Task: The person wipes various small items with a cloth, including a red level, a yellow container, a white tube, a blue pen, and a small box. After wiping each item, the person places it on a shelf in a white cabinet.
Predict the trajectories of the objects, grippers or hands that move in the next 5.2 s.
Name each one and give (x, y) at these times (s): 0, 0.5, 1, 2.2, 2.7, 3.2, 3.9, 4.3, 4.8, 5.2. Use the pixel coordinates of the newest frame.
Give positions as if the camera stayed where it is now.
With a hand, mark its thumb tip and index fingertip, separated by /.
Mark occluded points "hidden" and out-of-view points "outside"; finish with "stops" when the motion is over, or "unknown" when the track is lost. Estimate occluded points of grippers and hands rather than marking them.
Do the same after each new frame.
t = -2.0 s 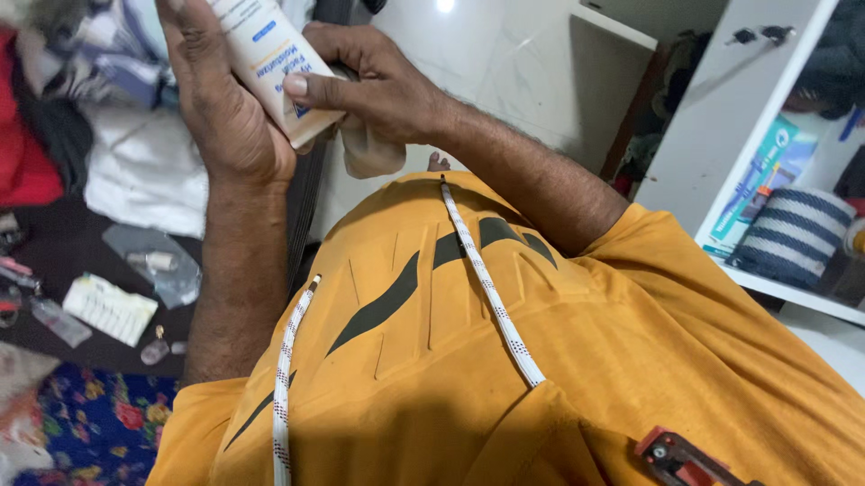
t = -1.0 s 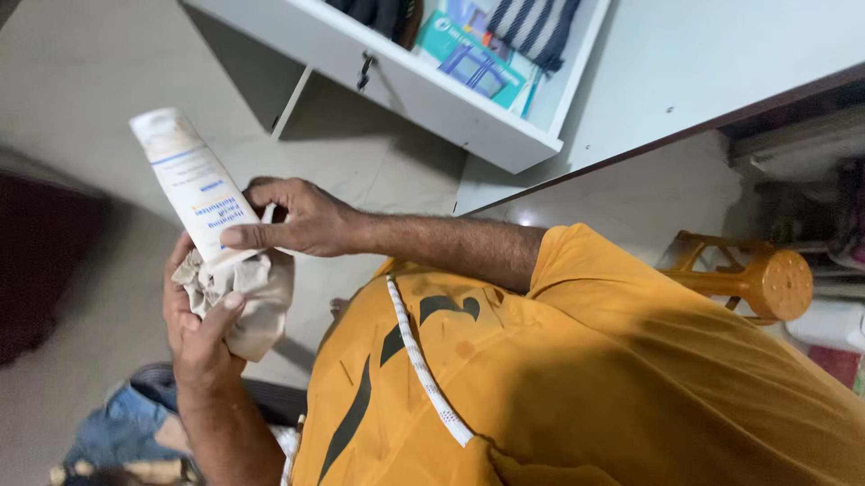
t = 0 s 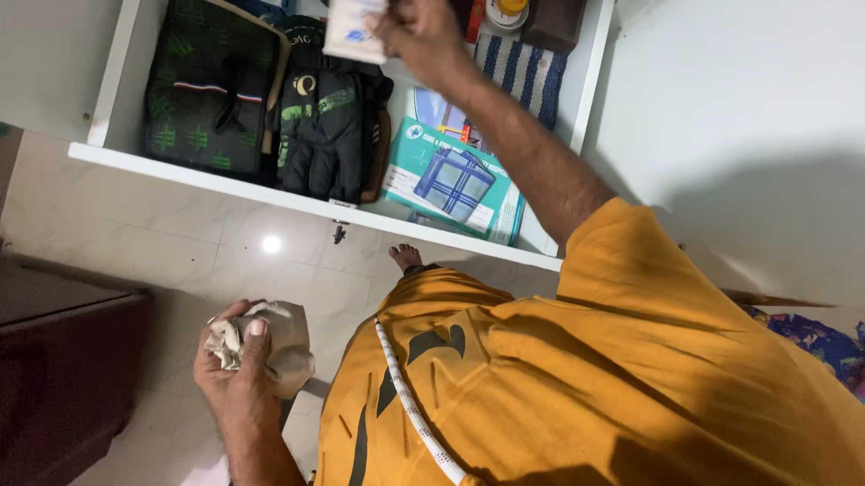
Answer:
white moisturizer tube: (357, 20) (390, 17) (390, 7) hidden hidden hidden hidden hidden hidden hidden
crumpled off-white cloth: (268, 346) (271, 328) (275, 320) (280, 323) (287, 342) (272, 435) outside outside outside outside
left hand: (260, 321)/(247, 307) (260, 308)/(248, 297) (267, 301)/(254, 289) (273, 303)/(257, 293) (277, 323)/(263, 316) (275, 432)/(228, 427) outside outside outside outside
right hand: (370, 20)/(373, 2) (393, 7)/(400, 4) (395, 9)/outside unknown

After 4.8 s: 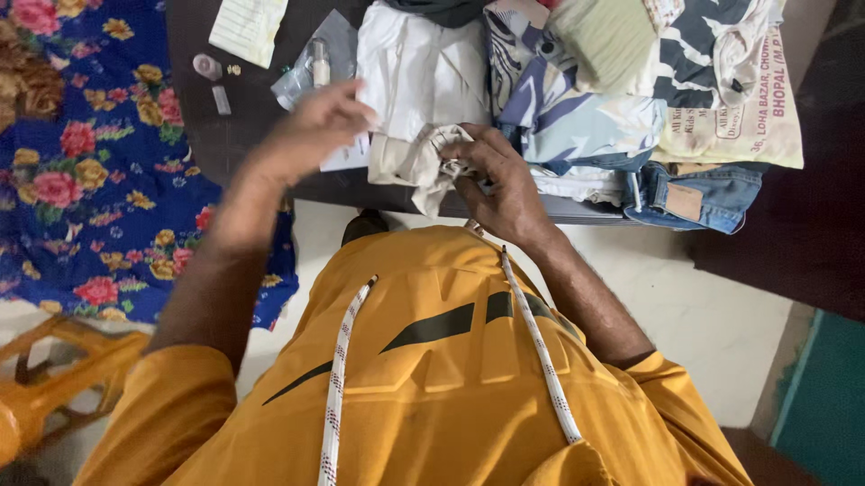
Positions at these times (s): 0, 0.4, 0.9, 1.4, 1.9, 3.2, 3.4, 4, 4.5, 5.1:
crumpled off-white cloth: (435, 162) (363, 116) (339, 104) (324, 89) (284, 6) (512, 287) (531, 316) (544, 325) (535, 314) (511, 285)
translucent primer tube with pink band: outside outside outside hidden hidden (569, 471) outside outside outside (520, 405)
left hand: (368, 125)/(362, 84) outside outside unknown
right hand: (463, 184)/(447, 151) (388, 149)/(378, 112) (358, 142)/(353, 100) (340, 124)/(344, 84) (301, 41)/outside (529, 328)/(546, 296) (542, 346)/(562, 331) (532, 356)/(551, 363) (534, 368)/(573, 348) (500, 321)/(536, 300)

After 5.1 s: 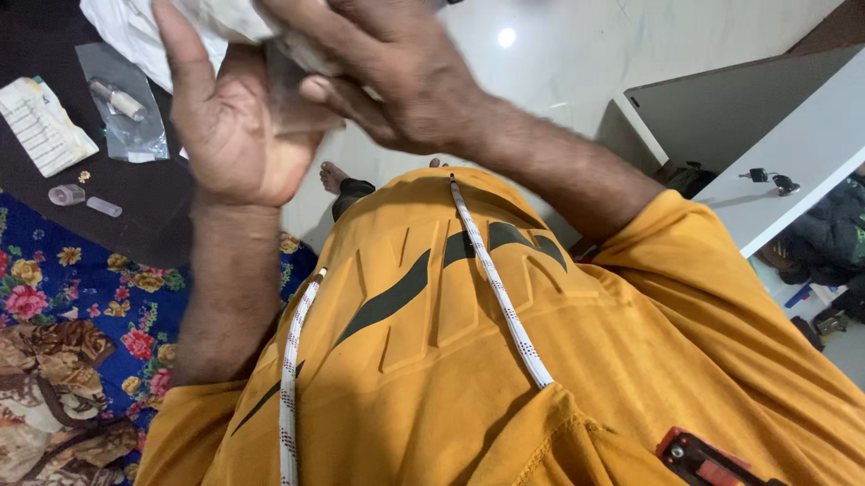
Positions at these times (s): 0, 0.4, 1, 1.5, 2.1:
crumpled off-white cloth: (264, 24) (195, 20) (205, 90) (156, 2) (315, 34)
translucent primer tube with pink band: (300, 88) outside outside outside (256, 13)
left hand: (153, 26)/outside (98, 33)/outside outside (20, 47)/outside outside
right hand: (324, 80)/(303, 9) (293, 92)/(223, 64) (310, 116)/(272, 98) (278, 85)/(220, 47) outside

